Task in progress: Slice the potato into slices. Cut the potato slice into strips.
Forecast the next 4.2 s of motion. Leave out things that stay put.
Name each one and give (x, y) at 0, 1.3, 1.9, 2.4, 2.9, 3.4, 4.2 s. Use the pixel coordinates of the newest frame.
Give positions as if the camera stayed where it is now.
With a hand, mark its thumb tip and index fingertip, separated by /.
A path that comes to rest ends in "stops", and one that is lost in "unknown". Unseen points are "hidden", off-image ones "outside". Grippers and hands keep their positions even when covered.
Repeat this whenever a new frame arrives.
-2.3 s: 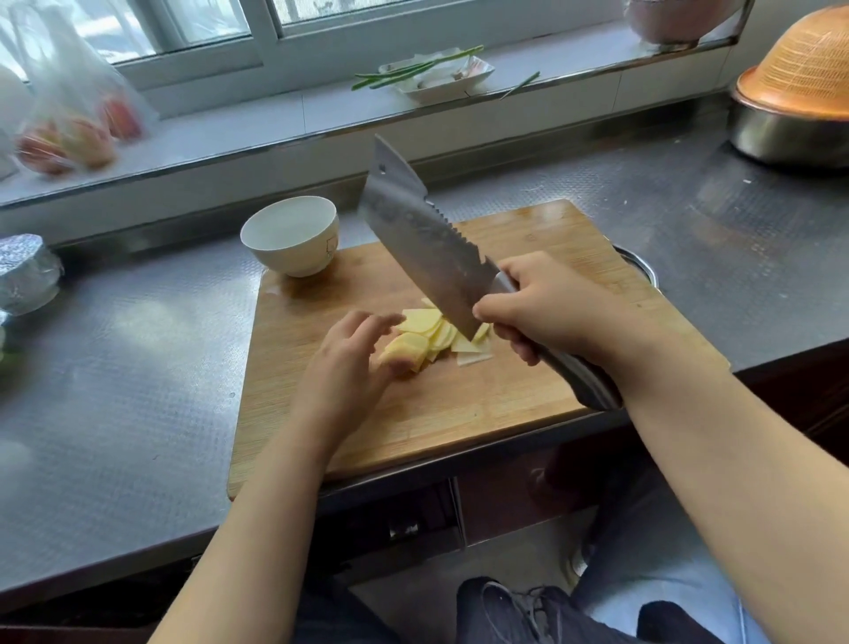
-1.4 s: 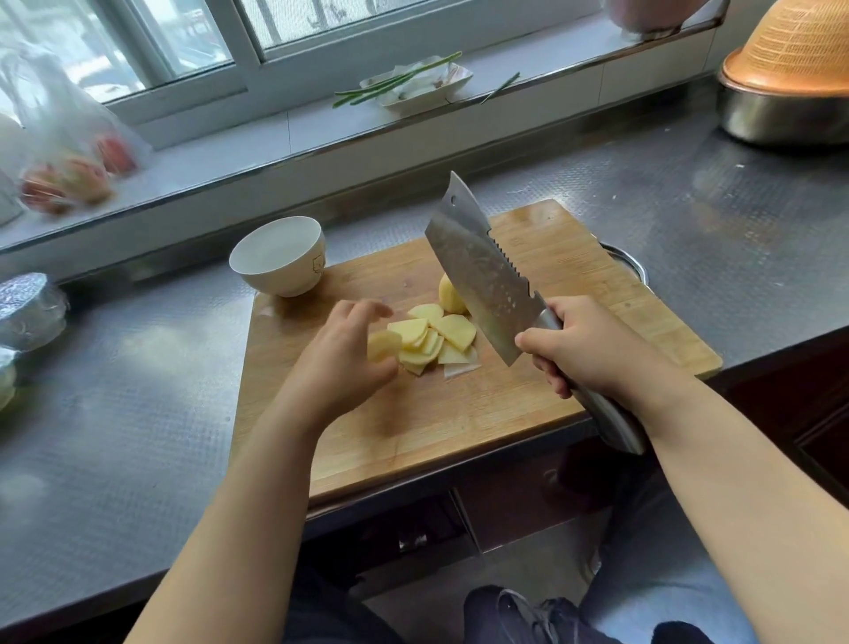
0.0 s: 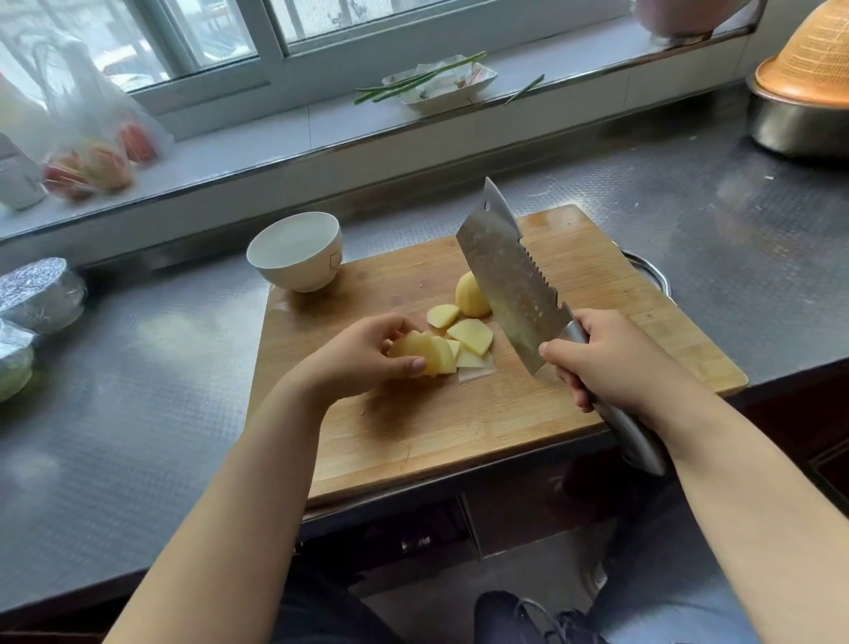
steel cleaver: (533, 303) (416, 359) (462, 314) (538, 285) (595, 268) (575, 275) (545, 283)
stack of potato slices / strips: (419, 352) (377, 393) (364, 382) (367, 389) (370, 395) stops
small loose potato slices: (443, 316) (443, 316) (443, 316) (443, 316) (422, 319) (404, 321) (338, 309)
wide loose potato slices: (471, 337) (471, 337) (471, 337) (471, 337) (465, 352) (416, 350) (334, 348)
left hand: (431, 361)/(430, 339) (388, 391)/(377, 352) (364, 355)/(347, 355) (440, 354)/(415, 304) (484, 360)/(497, 338) (414, 324)/(426, 315) (466, 361)/(458, 341)
right hand: (543, 347)/(557, 352) (421, 383)/(427, 387) (465, 345)/(474, 357) (533, 308)/(547, 321) (581, 295)/(607, 310) (565, 301)/(577, 312) (542, 311)/(555, 325)

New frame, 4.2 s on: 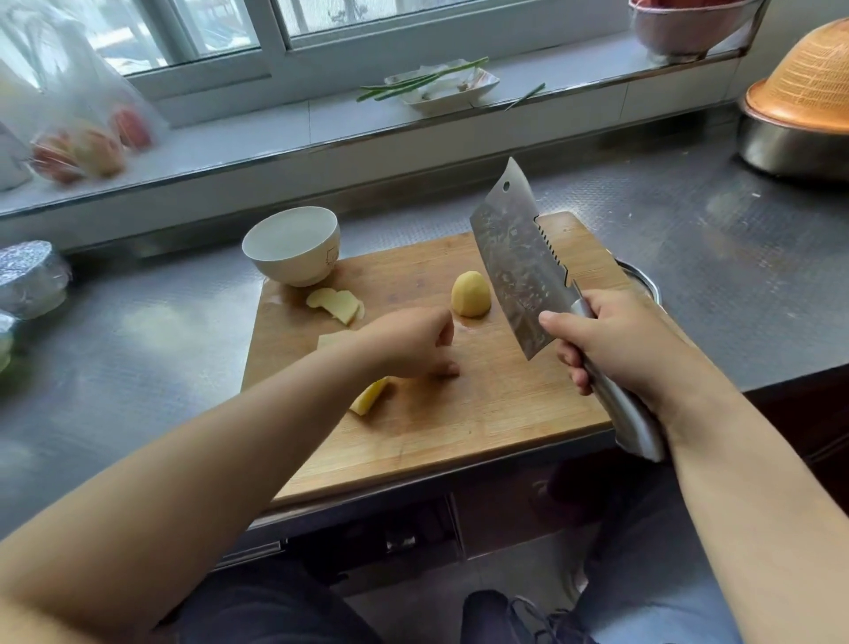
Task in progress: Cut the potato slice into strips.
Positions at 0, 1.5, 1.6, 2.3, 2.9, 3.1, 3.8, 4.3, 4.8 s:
steel cleaver: (544, 285) (479, 316) (482, 316) (478, 316) (484, 333) (471, 346) (470, 349) (462, 345) (477, 334)
stack of potato slices / strips: (369, 394) (379, 376) (382, 376) (350, 375) (390, 379) (390, 390) (409, 379) (421, 375) (439, 365)
left hand: (461, 360)/(453, 340) (400, 392)/(376, 363) (398, 394)/(378, 362) (369, 394)/(339, 361) (413, 396)/(389, 334) (372, 427)/(406, 351) (424, 411)/(397, 325) (407, 388)/(419, 357) (424, 378)/(419, 369)
right hand: (540, 313)/(552, 327) (482, 342)/(501, 361) (485, 342)/(504, 360) (480, 343)/(498, 360) (484, 357)/(498, 375) (472, 366)/(485, 385) (472, 366)/(486, 382) (468, 361)/(488, 376) (506, 349)/(500, 353)

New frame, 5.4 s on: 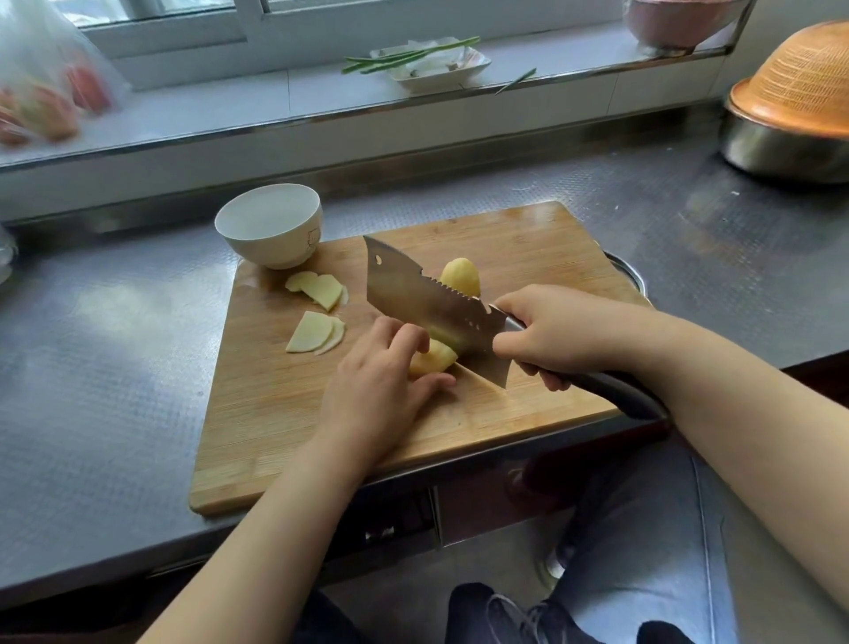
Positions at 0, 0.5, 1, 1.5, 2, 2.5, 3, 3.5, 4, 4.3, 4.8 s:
steel cleaver: (467, 323) (462, 321) (455, 305) (437, 311) (462, 312) (442, 309) (432, 315) (463, 312) (442, 315) (437, 318) (456, 323)
left hand: (450, 373)/(420, 349) (431, 351)/(428, 350) (432, 350)/(432, 343) (429, 352)/(428, 344) (423, 353)/(425, 350) (426, 351)/(426, 344) (423, 353)/(424, 347) stops
right hand: (494, 339)/(494, 345) (493, 352)/(494, 353) (487, 331)/(487, 329) (481, 328)/(481, 332) (495, 339)/(496, 338) (483, 330)/(481, 324) (475, 332)/(480, 337) (497, 342)/(500, 343) (485, 338)/(483, 331) (484, 332)/(489, 337) (494, 351)/(500, 359)

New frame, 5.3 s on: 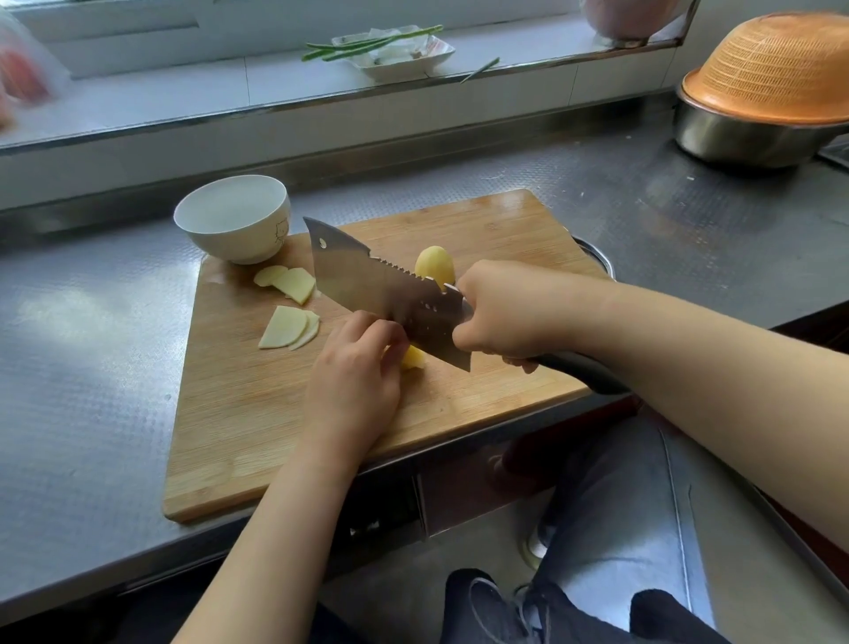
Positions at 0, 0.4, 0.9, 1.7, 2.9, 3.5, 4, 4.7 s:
steel cleaver: (422, 304) (415, 308) (424, 300) (436, 352) (433, 357) (439, 348) (443, 329) (422, 311)
left hand: (396, 348)/(398, 341) (394, 347)/(399, 339) (389, 343)/(391, 341) (433, 332)/(425, 312) (414, 318)/(420, 329) (429, 319)/(430, 310) (423, 125)/(409, 134) (400, 347)/(398, 345)
right hand: (464, 329)/(467, 332) (456, 323)/(461, 327) (462, 329)/(474, 337) (424, 364)/(455, 340) (424, 375)/(462, 348) (434, 365)/(470, 335) (447, 341)/(482, 327) (451, 324)/(464, 345)

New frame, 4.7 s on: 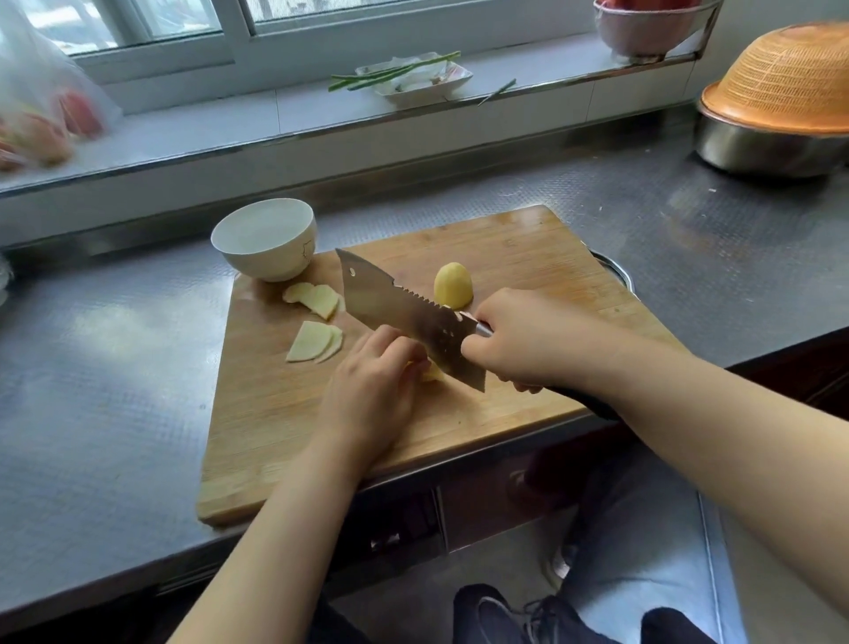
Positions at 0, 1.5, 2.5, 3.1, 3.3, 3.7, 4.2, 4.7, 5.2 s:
steel cleaver: (440, 327) (425, 330) (425, 323) (437, 323) (430, 320) (422, 320) (412, 332) (421, 317) (410, 324)
stack of potato slices / strips: (430, 370) (419, 372) (422, 372) (419, 374) (421, 373) (415, 373) (426, 313) (414, 374) (413, 375)
left hand: (419, 361)/(418, 359) (412, 361)/(414, 359) (405, 363)/(409, 362) (403, 360)/(403, 359) (404, 365)/(407, 363) (400, 366)/(407, 364) stops
right hand: (468, 339)/(481, 359) (461, 351)/(478, 366) (462, 334)/(474, 344) (464, 347)/(479, 361) (464, 340)/(474, 352) (457, 337)/(468, 338) (450, 355)/(461, 371) (450, 339)/(464, 340) (448, 335)/(458, 348)

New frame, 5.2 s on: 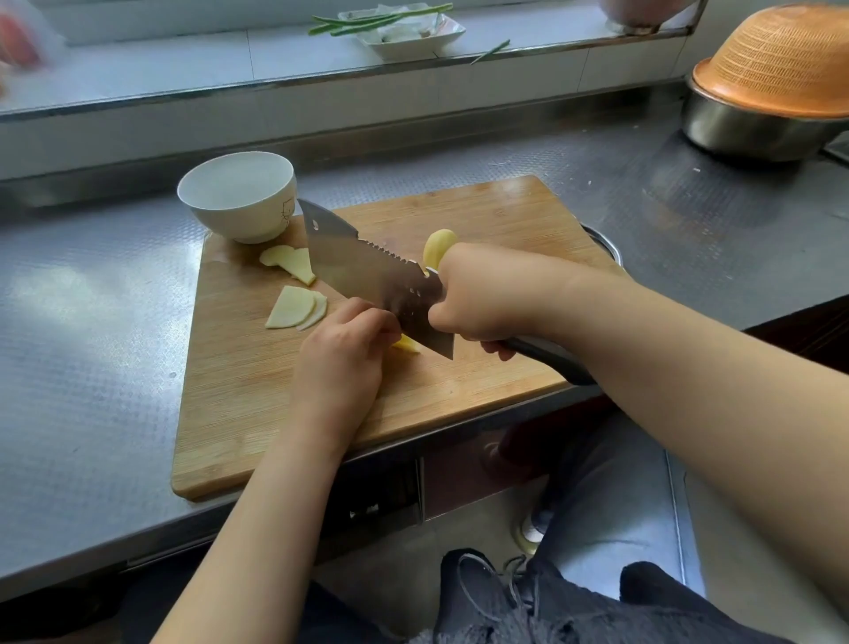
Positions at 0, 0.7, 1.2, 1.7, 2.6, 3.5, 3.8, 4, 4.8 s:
steel cleaver: (405, 288) (409, 297) (431, 280) (436, 284) (441, 346) (407, 371) (458, 315) (517, 263) (549, 250)
peeled potato half: (439, 247) (439, 247) (439, 247) (439, 247) (439, 247) (439, 247) (439, 247) (439, 247) (421, 220)
stack of potato slices / strips: (405, 343) (427, 280) (411, 335) (423, 323) (440, 309) (445, 293) stops
left hand: (385, 334)/(392, 335) (380, 333)/(395, 332) (404, 335)/(402, 329) (348, 265)/(357, 264) (405, 325)/(427, 337) (405, 288)/(416, 296) (355, 146)/(346, 138) (430, 308)/(399, 251) (444, 229)/(437, 201)
right hand: (444, 301)/(454, 315) (443, 328)/(457, 343) (454, 310)/(467, 323) (456, 307)/(473, 320) (434, 376)/(468, 341) (405, 412)/(433, 367) (456, 360)/(488, 332) (516, 289)/(547, 291) (551, 266)/(565, 277)

